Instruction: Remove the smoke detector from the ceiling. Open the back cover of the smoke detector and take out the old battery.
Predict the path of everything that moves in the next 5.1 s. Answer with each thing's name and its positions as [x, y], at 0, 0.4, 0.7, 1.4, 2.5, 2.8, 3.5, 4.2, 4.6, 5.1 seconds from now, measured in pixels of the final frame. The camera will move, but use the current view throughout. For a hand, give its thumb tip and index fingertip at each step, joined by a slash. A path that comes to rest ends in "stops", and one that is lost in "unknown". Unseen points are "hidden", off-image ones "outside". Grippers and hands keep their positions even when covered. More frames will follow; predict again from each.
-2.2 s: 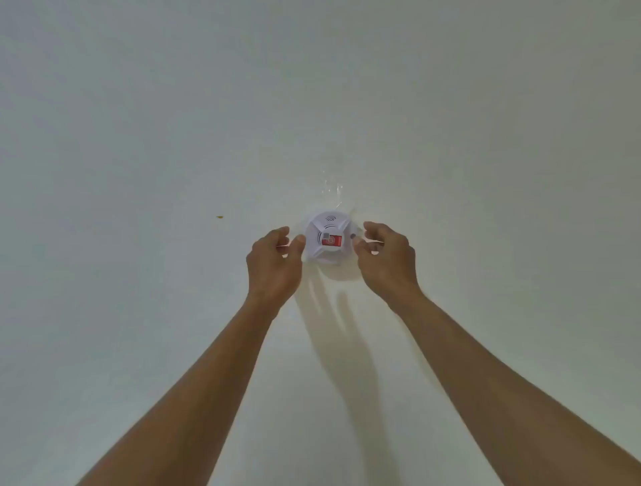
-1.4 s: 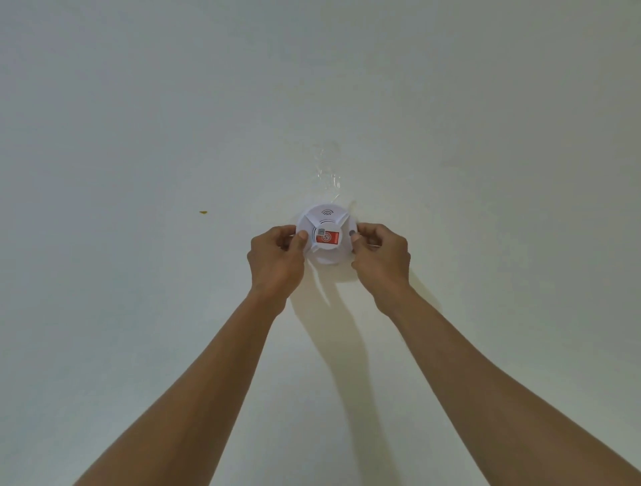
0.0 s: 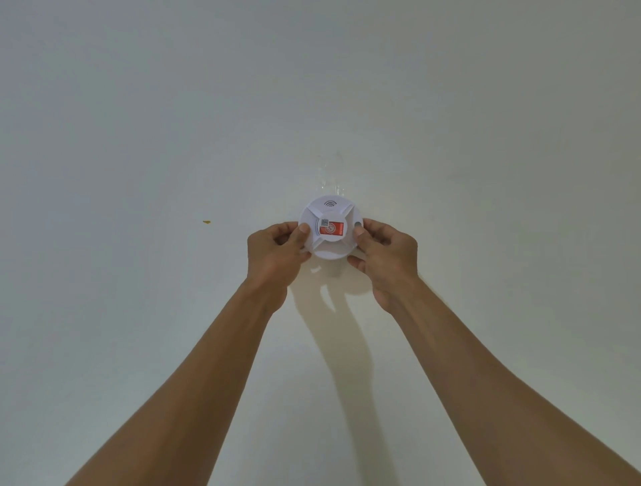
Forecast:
white round smoke detector: [330, 227] [330, 264] [321, 393] outside outside outside outside outside outside outside
left hand: [304, 226]/[306, 227] [301, 266]/[303, 259] [289, 400]/[296, 390] outside outside outside outside outside outside outside
right hand: [358, 228]/[358, 222] [360, 267]/[358, 260] [353, 409]/[345, 397] outside outside outside outside outside outside outside

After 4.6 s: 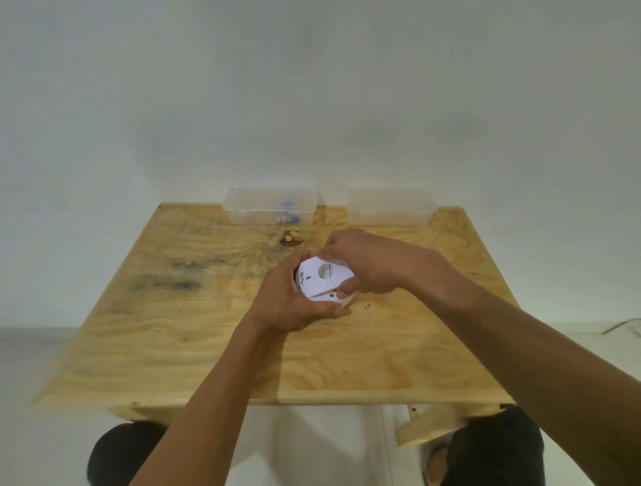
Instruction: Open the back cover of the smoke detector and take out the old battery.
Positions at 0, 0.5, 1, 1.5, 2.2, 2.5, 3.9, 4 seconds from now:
white back cover plate: [325, 273] [366, 248] [367, 265] [369, 268] [373, 263] stops
right hand: [335, 293]/[322, 259] [358, 259]/[369, 245] [363, 275]/[370, 263] [361, 278]/[374, 265] [334, 282]/[330, 281] [357, 288]/[333, 275] [347, 294]/[328, 272] [340, 295]/[326, 286]

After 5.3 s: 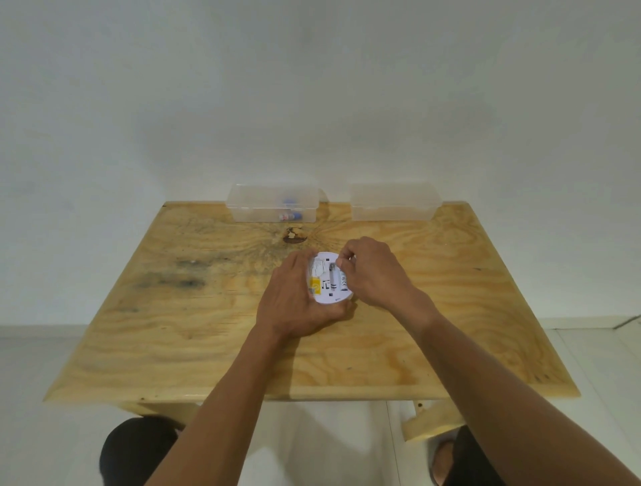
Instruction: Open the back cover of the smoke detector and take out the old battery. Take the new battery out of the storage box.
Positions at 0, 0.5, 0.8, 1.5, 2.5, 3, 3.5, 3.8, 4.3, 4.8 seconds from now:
old white batteries: [335, 274] [351, 269] [361, 266] [386, 260] [416, 246] [427, 240] [408, 224] [398, 215] [382, 201] [383, 205]
clear plastic storage box: [395, 201] [395, 201] [395, 201] [395, 201] [390, 199] [388, 198] [387, 197] stops
left hand: [352, 300]/[331, 261] [353, 301]/[338, 259] [349, 304]/[332, 260] [355, 305]/[319, 254] [374, 211]/[373, 184] [365, 215]/[362, 190] [364, 215]/[361, 189] [368, 218]/[370, 161] [369, 221]/[365, 155] [371, 223]/[366, 156]
right hand: [339, 257]/[341, 261] [331, 263]/[340, 262] [328, 269]/[330, 261] [377, 227]/[378, 243] [431, 195]/[417, 216] [427, 191]/[416, 211] [377, 196]/[370, 215] [377, 176]/[376, 175] [381, 199]/[381, 191] [401, 180]/[392, 173]

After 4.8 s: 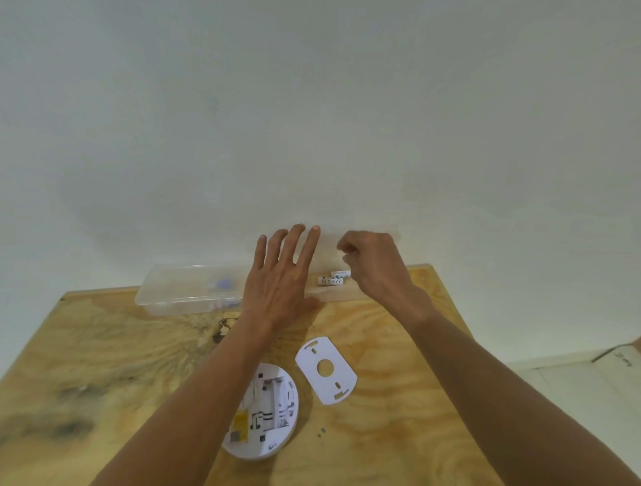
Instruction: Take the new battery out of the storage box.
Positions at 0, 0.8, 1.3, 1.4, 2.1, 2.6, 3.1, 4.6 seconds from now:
clear plastic storage box: [195, 289] [195, 289] [195, 289] [195, 289] [197, 288] [217, 286] [218, 283] [217, 275]
left hand: [322, 306]/[309, 230] [315, 302]/[312, 282] [312, 291]/[312, 283] [313, 290]/[313, 281] [164, 319]/[160, 280] [186, 304]/[182, 278] [191, 304]/[181, 278] [175, 309]/[158, 236]
right hand: [352, 256]/[341, 247] [373, 276]/[372, 266] [377, 284]/[379, 286] [378, 284]/[379, 287] [211, 301]/[227, 314] [234, 296]/[227, 301] [235, 283]/[231, 298] [185, 281]/[223, 303]

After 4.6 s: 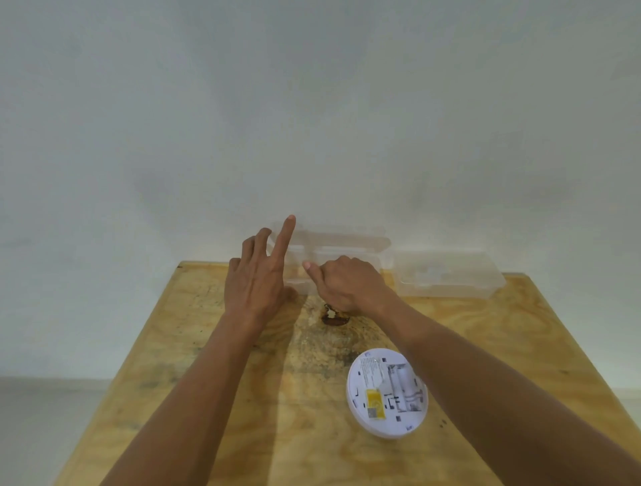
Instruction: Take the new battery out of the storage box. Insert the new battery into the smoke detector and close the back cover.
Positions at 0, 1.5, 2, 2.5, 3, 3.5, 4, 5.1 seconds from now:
blue AA battery: hidden hidden hidden hidden [487, 364] [509, 391] [471, 385] [409, 398]
blue AA battery: hidden hidden hidden hidden [493, 373] [515, 410] [488, 407] hidden
clear plastic storage box: [325, 261] [326, 268] [322, 273] stops
left hand: [282, 288]/[285, 218] [288, 295]/[285, 237] [286, 290]/[282, 269] [292, 278]/[289, 265] [308, 294]/[291, 258] [374, 375]/[352, 330] [419, 433]/[374, 354] [413, 437]/[392, 374]
right hand: [304, 262]/[330, 287] [355, 255]/[359, 235] [351, 283]/[349, 267] [351, 278]/[353, 267] [474, 318]/[474, 340] [520, 393]/[514, 380] [476, 379]/[464, 373] [414, 408]/[401, 390]

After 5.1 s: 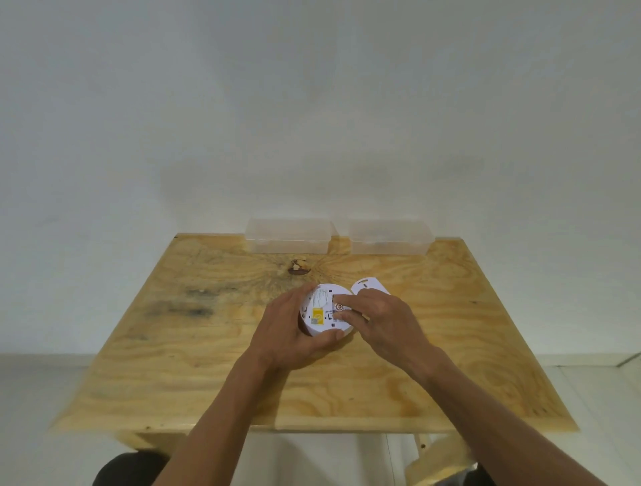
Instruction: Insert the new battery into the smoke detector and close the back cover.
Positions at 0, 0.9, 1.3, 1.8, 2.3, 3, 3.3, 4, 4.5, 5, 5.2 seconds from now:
white back cover plate: [369, 288] [369, 288] [369, 288] [369, 288] [369, 288] [369, 288] [369, 288] [372, 297] [372, 292] [352, 295] [337, 303]
blue AA battery: hidden hidden hidden [380, 315] [352, 292] [343, 309] [342, 310] [346, 311] [346, 311] [346, 311] hidden
left hand: [341, 331]/[327, 289] [345, 329]/[327, 290] [342, 331]/[316, 284] [341, 330]/[316, 282] [341, 329]/[314, 282] [344, 330]/[324, 290] [347, 330]/[329, 292] [339, 329]/[317, 285] [342, 328]/[317, 283] [341, 330]/[323, 288] [341, 330]/[325, 290]
right hand: [338, 308]/[335, 303] [335, 306]/[336, 311] [373, 286]/[376, 309] [372, 306]/[370, 294] [350, 278]/[353, 273] [341, 291]/[345, 295] [344, 304]/[346, 306] [372, 291]/[393, 278] [358, 297]/[383, 282] [349, 297]/[354, 275] [334, 305]/[339, 288]

